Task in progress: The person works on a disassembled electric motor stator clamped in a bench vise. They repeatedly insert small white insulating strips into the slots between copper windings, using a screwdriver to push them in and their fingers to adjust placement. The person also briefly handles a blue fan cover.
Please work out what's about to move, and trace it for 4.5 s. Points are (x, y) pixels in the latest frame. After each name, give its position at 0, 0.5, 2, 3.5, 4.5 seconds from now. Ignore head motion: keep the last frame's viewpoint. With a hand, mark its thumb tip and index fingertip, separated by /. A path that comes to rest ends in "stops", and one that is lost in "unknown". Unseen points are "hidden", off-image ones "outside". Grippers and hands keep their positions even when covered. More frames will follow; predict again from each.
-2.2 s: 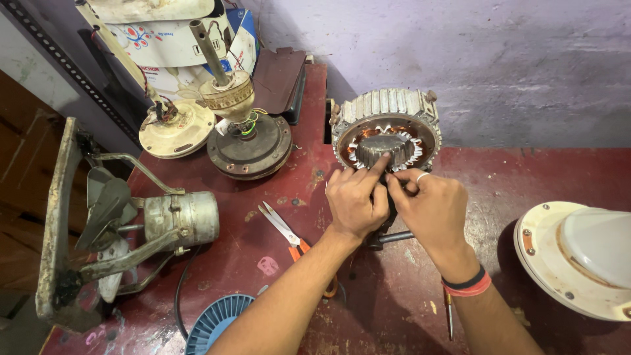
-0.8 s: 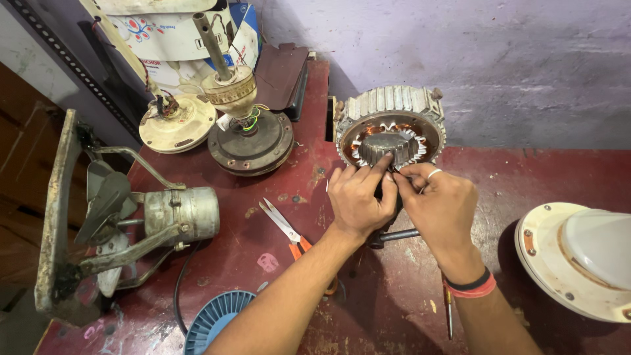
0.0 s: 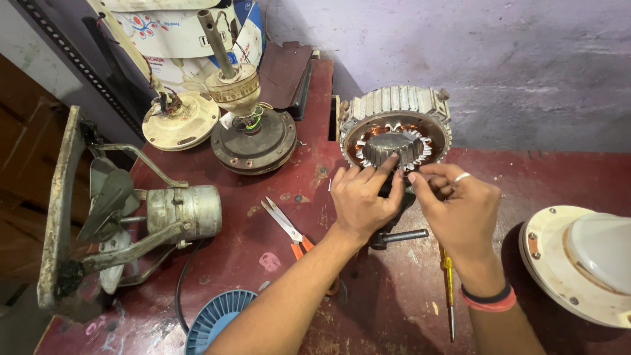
left hand: (399, 173)/(395, 155) (399, 174)/(395, 155) (396, 170)/(393, 155) (398, 173)/(393, 156) (425, 210)/(422, 204)
right hand: (415, 175)/(423, 168) (406, 159)/(414, 159) (473, 109)/(406, 130) (467, 123)/(415, 131) (465, 123)/(422, 118)

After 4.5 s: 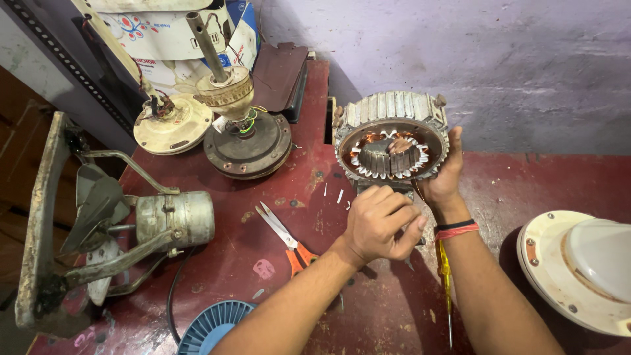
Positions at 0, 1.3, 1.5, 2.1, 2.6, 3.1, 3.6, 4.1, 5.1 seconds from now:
left hand: (423, 218)/(419, 212) (411, 247)/(398, 239) (409, 239)/(398, 232) (409, 232)/(402, 228) (410, 241)/(398, 233) (417, 243)/(418, 235) (418, 248)/(411, 242) (420, 246)/(411, 243) (426, 253)/(420, 253)
right hand: (463, 128)/(419, 122) (464, 127)/(417, 124) (465, 126)/(414, 123) (479, 123)/(412, 125) (482, 124)/(415, 125) (482, 125)/(418, 120) (475, 123)/(417, 119) (420, 171)/(419, 137) (394, 185)/(402, 147)

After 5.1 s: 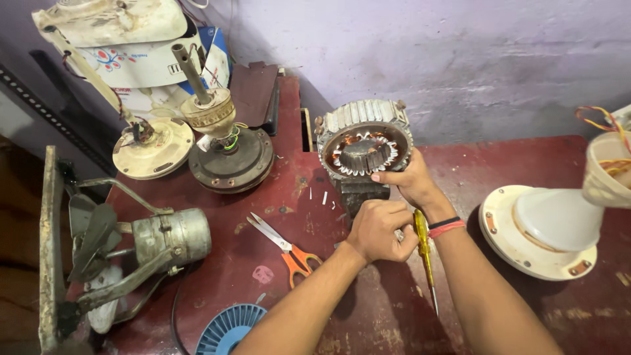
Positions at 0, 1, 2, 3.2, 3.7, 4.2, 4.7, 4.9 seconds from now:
blue plastic spool of copper wire: (231, 333) (231, 333) (231, 333) (231, 333) (231, 333) (231, 333) (271, 319) (314, 302)
left hand: (408, 227)/(403, 228) (393, 228)/(383, 214) (367, 195)/(377, 176) (378, 191)/(373, 176) (355, 194)/(363, 180) (319, 247)/(314, 200) (255, 319)/(263, 287) (303, 327)/(301, 256)
right hand: (374, 176)/(375, 144) (373, 178)/(374, 144) (393, 203)/(394, 204) (398, 187)/(399, 180) (397, 187)/(404, 182) (404, 276)/(409, 270) (319, 325)/(296, 308) (355, 315)/(324, 271)

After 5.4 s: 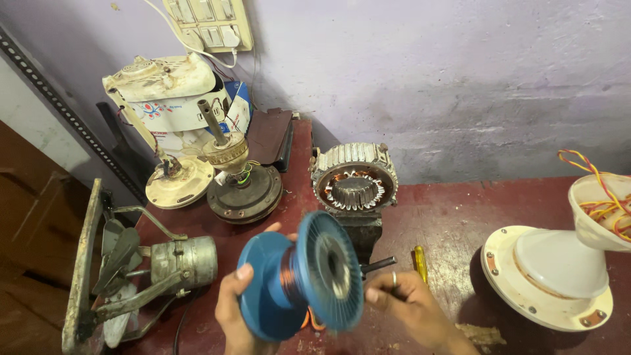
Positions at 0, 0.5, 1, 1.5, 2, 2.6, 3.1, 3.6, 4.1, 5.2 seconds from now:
blue plastic spool of copper wire: (299, 277) (290, 294) (203, 292) (190, 297) (215, 331) (220, 347) stops
left hand: (244, 266)/(277, 227) (270, 306)/(253, 234) (189, 315)/(158, 258) (177, 314)/(147, 261) (231, 354)/(210, 292) (267, 323)/(240, 260) (380, 229)/(377, 206) (366, 237)/(369, 222) (366, 238)/(368, 223) (382, 232)/(382, 212)
right hand: (371, 298)/(362, 303) (416, 255)/(410, 254) (454, 267)/(448, 266) (464, 278)/(461, 279) (455, 297)/(459, 298) (445, 316)/(450, 317) (426, 341)/(431, 335) (392, 204)/(417, 145) (375, 207)/(383, 168) (394, 242)/(397, 231)

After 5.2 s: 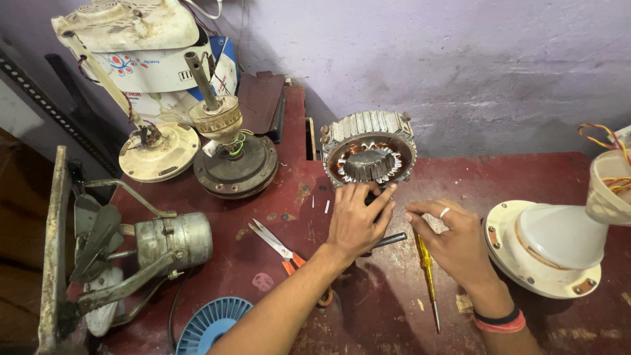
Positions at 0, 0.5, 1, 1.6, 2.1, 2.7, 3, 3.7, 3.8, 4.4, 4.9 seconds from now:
left hand: (393, 207)/(394, 186) (380, 203)/(375, 189) (375, 203)/(374, 184) (375, 202)/(370, 173) (376, 190)/(368, 174) (376, 189)/(368, 176) (376, 189)/(369, 174) (375, 190)/(369, 169) stops
right hand: (409, 217)/(411, 206) (386, 183)/(385, 172) (384, 178)/(385, 168) (389, 186)/(395, 173) (387, 202)/(385, 189) (388, 199)/(398, 189) (398, 207)/(402, 200) (404, 175)/(407, 174) (447, 151)/(441, 157) (390, 92)/(378, 131) (380, 91)/(372, 130)

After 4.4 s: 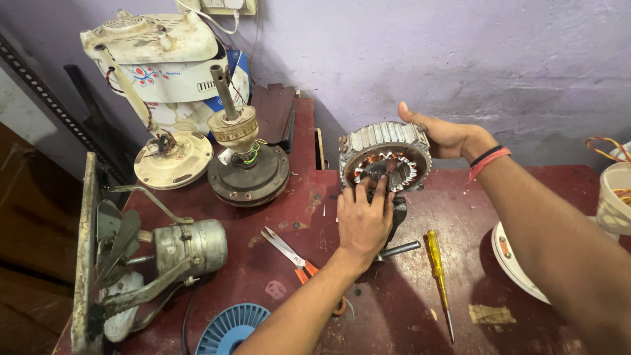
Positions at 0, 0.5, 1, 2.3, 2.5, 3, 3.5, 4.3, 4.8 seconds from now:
left hand: (392, 195)/(383, 176) (391, 198)/(387, 176) (391, 197)/(384, 175) (406, 217)/(397, 192) (420, 237)/(420, 219) (427, 255)/(425, 252) (435, 287)/(422, 284) (432, 323)/(422, 322) (341, 335)/(365, 293)
right hand: (403, 106)/(389, 142) (393, 105)/(384, 142) (404, 106)/(389, 139) (451, 138)/(396, 157) (449, 140)/(394, 155) (449, 141)/(393, 153) (446, 143)/(392, 156) (395, 192)/(392, 165) (396, 195)/(391, 168)

